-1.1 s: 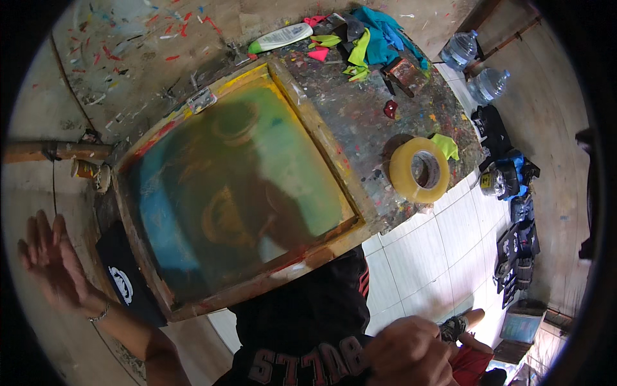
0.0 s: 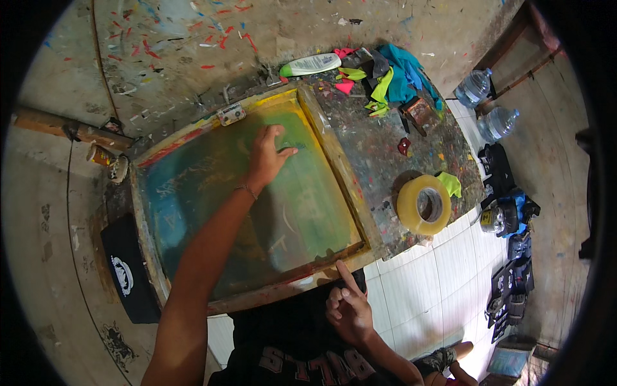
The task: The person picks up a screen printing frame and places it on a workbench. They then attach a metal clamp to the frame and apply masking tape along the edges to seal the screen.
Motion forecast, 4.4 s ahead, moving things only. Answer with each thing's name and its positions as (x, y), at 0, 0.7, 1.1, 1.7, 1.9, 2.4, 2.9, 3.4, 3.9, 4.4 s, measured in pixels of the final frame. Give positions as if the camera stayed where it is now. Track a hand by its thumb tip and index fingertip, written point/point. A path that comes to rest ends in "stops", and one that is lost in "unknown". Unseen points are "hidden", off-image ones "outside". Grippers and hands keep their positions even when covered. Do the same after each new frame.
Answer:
roll of clear yellowish tape: (424, 205) (424, 205) (424, 205) (424, 204) (424, 205) (377, 313) (360, 327) (380, 351) (377, 324) (423, 206)
strip of clear tape: hidden hidden hidden hidden hidden (321, 307) (255, 331) hidden hidden hidden
left hand: (295, 152)/(283, 130) (333, 241)/(311, 191) (337, 237)/(317, 191) (379, 206)/(376, 198) (379, 203)/(374, 200) (280, 306)/(275, 298) (162, 319)/(158, 315) (94, 377)/(89, 375) (81, 336)/(72, 325) (87, 350)/(74, 339)
right hand: (344, 291)/(339, 263) (345, 274)/(331, 259) (334, 291)/(325, 271) (406, 229)/(422, 213) (406, 232)/(420, 217) (369, 336)/(384, 304) (354, 347)/(343, 333) outside (395, 347)/(395, 329) (392, 214)/(404, 183)

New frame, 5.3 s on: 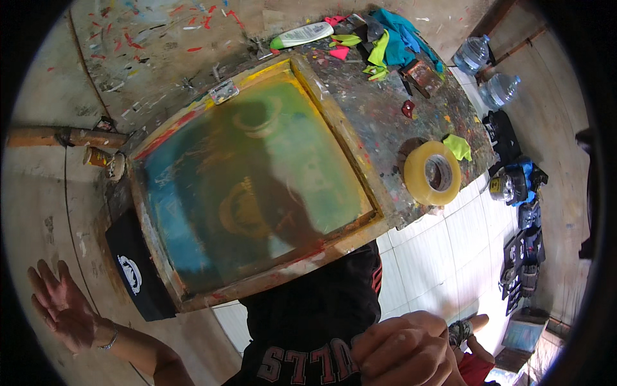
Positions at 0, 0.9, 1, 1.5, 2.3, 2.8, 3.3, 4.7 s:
strip of clear tape: hidden (254, 196) (259, 200) (271, 200) (278, 203) (277, 204) (279, 205) hidden
left hand: (38, 307)/(50, 312) (203, 142)/(205, 143) (234, 145)/(235, 147) (251, 146)/(249, 146) (254, 148)/(251, 148) (259, 152)/(248, 140) (294, 211)/(257, 164) (398, 166)/(402, 151)
right hand: outside (305, 302)/(295, 253) (307, 308)/(294, 256) (308, 311)/(299, 255) (306, 317)/(301, 257) (305, 318)/(300, 257) (299, 315)/(298, 254) (418, 204)/(431, 182)

